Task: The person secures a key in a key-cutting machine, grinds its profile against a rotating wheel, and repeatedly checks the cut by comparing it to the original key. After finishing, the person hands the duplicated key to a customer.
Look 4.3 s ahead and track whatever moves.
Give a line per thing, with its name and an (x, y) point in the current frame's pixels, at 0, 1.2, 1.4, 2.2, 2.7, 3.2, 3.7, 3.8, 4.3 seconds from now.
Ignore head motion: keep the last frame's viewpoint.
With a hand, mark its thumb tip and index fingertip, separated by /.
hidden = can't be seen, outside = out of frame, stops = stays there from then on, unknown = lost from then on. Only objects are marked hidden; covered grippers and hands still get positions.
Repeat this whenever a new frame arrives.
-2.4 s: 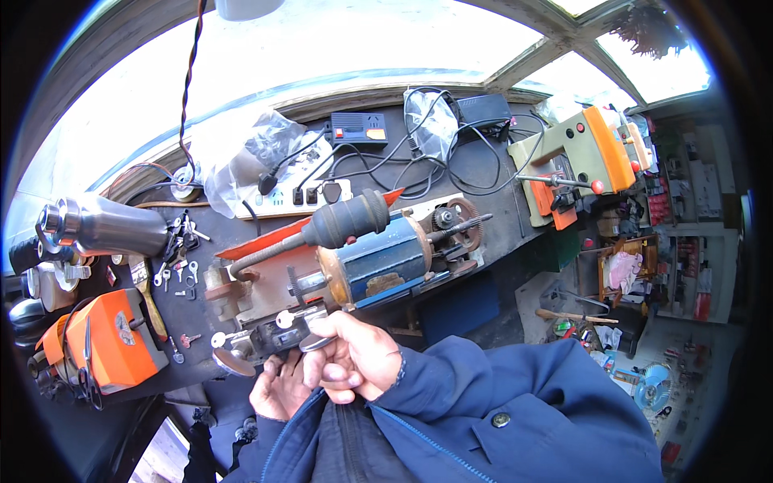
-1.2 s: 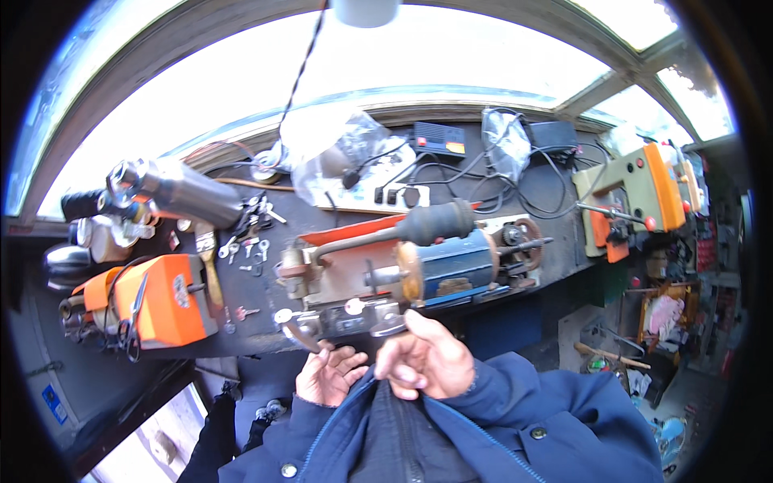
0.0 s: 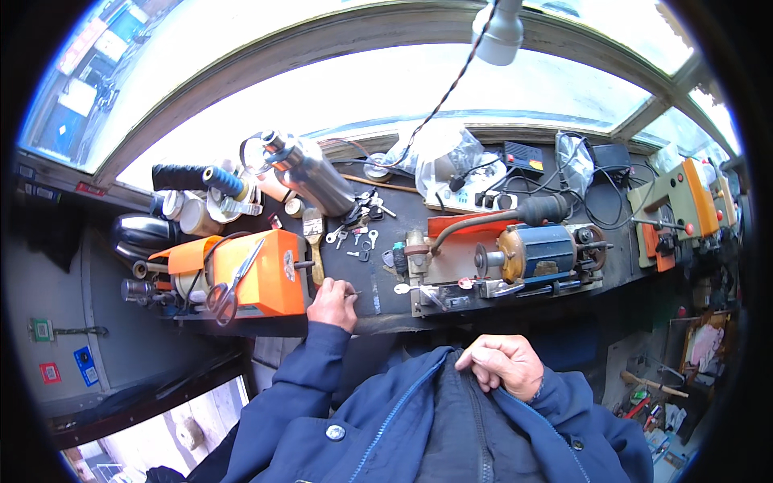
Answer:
silver key blank: (354, 293) (413, 383) (407, 382) (460, 372) (468, 365) (484, 344) (479, 332) (480, 331) (457, 333)
left hand: (353, 298)/(350, 292) (405, 378)/(396, 357) (398, 375)/(393, 358) (335, 294)/(332, 293) (338, 305)/(333, 303) (397, 347)/(396, 333) (464, 343)/(474, 329) (463, 339)/(475, 328) (443, 332)/(458, 330)
right hand: (478, 349)/(460, 366) (434, 374)/(426, 363) (436, 372)/(429, 362) (482, 363)/(477, 358) (485, 360)/(482, 355) (493, 347)/(490, 340) (493, 340)/(490, 333) (492, 340)/(488, 332) (523, 293)/(496, 324)

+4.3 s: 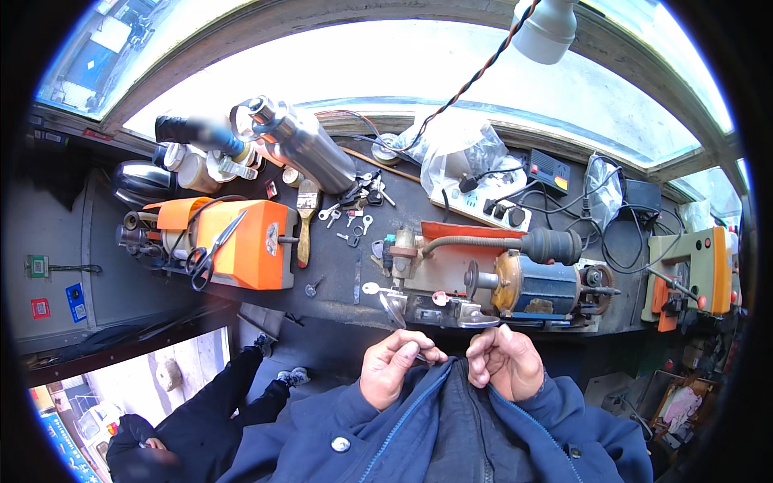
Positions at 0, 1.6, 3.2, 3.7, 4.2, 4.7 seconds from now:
round-headed silver key: (443, 298) (443, 298) hidden (324, 302) (310, 284) (310, 284)
left hand: (412, 345)/(429, 346) (429, 332)/(431, 304) (442, 297)/(451, 291) (331, 301)/(333, 295) (359, 348)/(362, 323) (419, 351)/(424, 319)
right hand: (507, 328)/(470, 352) (498, 310)/(473, 355) (490, 333)/(502, 316) (460, 379)/(468, 377) (417, 377)/(418, 366) (433, 372)/(433, 365)

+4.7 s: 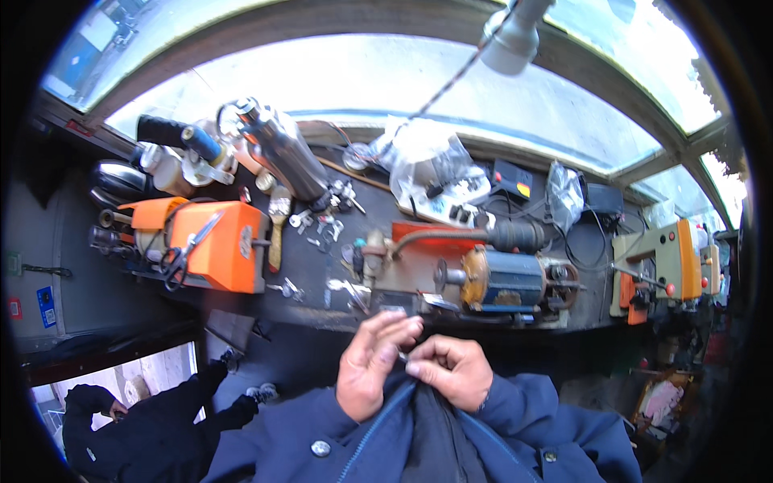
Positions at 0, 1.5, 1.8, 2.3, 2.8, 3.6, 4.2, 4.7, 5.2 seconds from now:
silver key blank: (402, 356) (416, 299) (414, 299) (414, 300) (414, 300) (400, 296) (418, 305) (421, 302) (426, 306)
metal clamp wing knob: (442, 304) (442, 304) (442, 304) (436, 304) (432, 308) (425, 320) (448, 341) stops
key-cutting machine clamp carriage: (393, 303) (393, 303) (393, 303) (393, 303) (393, 303) (393, 303) (403, 312) stops
left hand: (395, 344)/(397, 314) (409, 306)/(421, 296) (412, 300)/(421, 295) (412, 298)/(421, 293) (412, 300)/(422, 291) (392, 291)/(410, 286) (412, 300)/(426, 290) (413, 292)/(432, 292) (413, 285)/(435, 291)
right hand: (409, 368)/(409, 362) (436, 358)/(432, 350) (434, 355)/(431, 348) (446, 339)/(457, 313) (435, 325)/(460, 316) (427, 297)/(412, 340) (448, 328)/(430, 362) (451, 330)/(429, 353) (454, 328)/(430, 353)

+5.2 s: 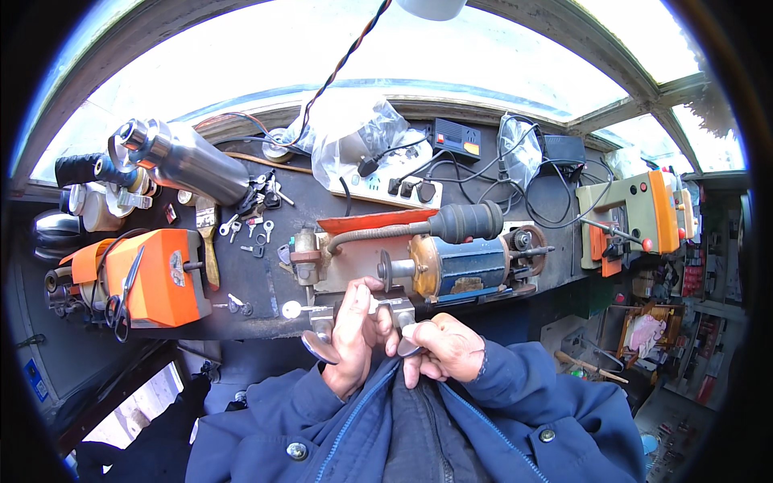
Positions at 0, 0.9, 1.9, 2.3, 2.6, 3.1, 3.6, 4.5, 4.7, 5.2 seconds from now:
metal clamp wing knob: (409, 344) (407, 335) (415, 329) (428, 318) (429, 319) (420, 324) (415, 327) (413, 326) (413, 326) (410, 339)
left hand: (356, 285)/(384, 285) (373, 295)/(382, 290) (369, 297)/(386, 290) (373, 298)/(392, 291) (375, 298)/(392, 291) (367, 294)/(384, 290) (365, 293)/(384, 290) (368, 301)/(381, 287) (370, 304)/(375, 283) (384, 334)/(385, 297)
right hand: (410, 328)/(390, 356) (403, 312)/(393, 344) (412, 310)/(404, 345) (403, 329)/(404, 345) (406, 337)/(409, 345) (403, 339)/(440, 345) (406, 337)/(435, 341) (411, 320)/(393, 363) (406, 315)/(393, 358) (399, 336)/(396, 376)

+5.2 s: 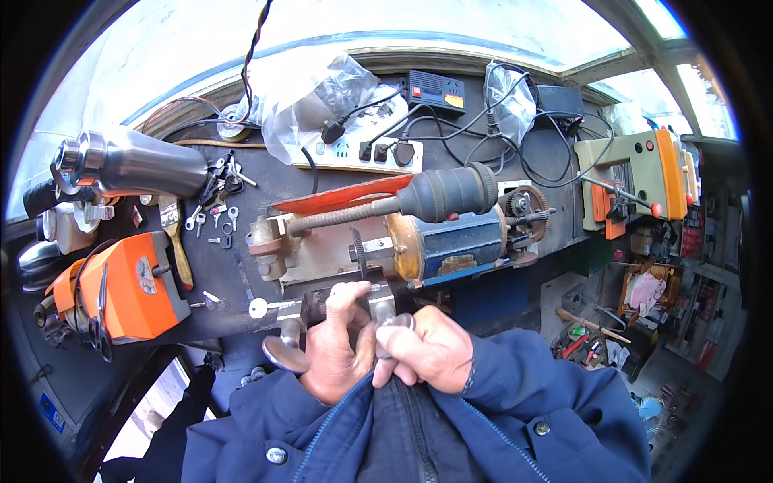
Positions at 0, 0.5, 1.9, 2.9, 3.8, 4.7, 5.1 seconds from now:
metal clamp wing knob: (394, 333) (401, 338) (382, 329) (391, 324) (388, 315) (378, 312) (378, 312)
left hand: (368, 322)/(363, 283) (377, 321)/(372, 283) (327, 336)/(328, 325) (296, 323)/(320, 302) (310, 333)/(318, 333) (296, 322)/(306, 328) (285, 320)/(297, 328)
right hand: (379, 333)/(380, 375) (380, 356)/(412, 363) (381, 303)/(372, 360) (389, 304)/(388, 354) (417, 274)/(341, 336) (409, 275)/(338, 331) (408, 277)/(335, 328)

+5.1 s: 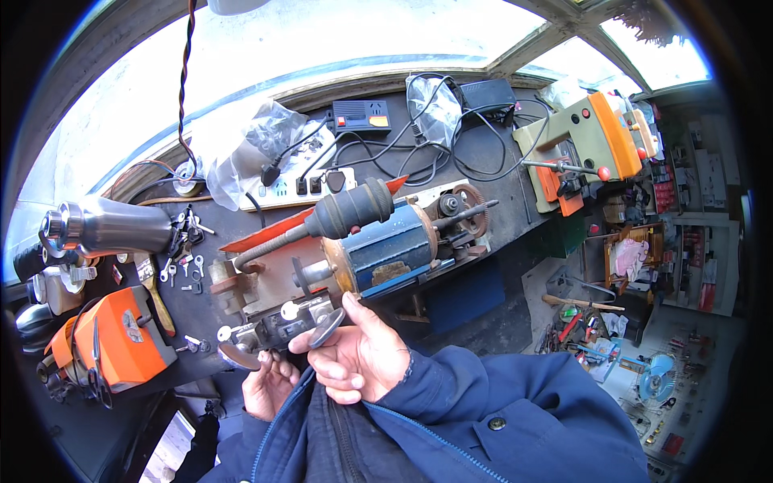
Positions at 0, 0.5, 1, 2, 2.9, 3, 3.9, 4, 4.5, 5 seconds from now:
left hand: (259, 351)/(272, 357) (258, 356)/(271, 380) (264, 370)/(272, 372) (280, 375)/(281, 371) (278, 364)/(288, 354) (278, 363)/(289, 355) (299, 367)/(316, 365) (300, 368)/(316, 364) (300, 370)/(308, 352) (298, 366)/(290, 334)

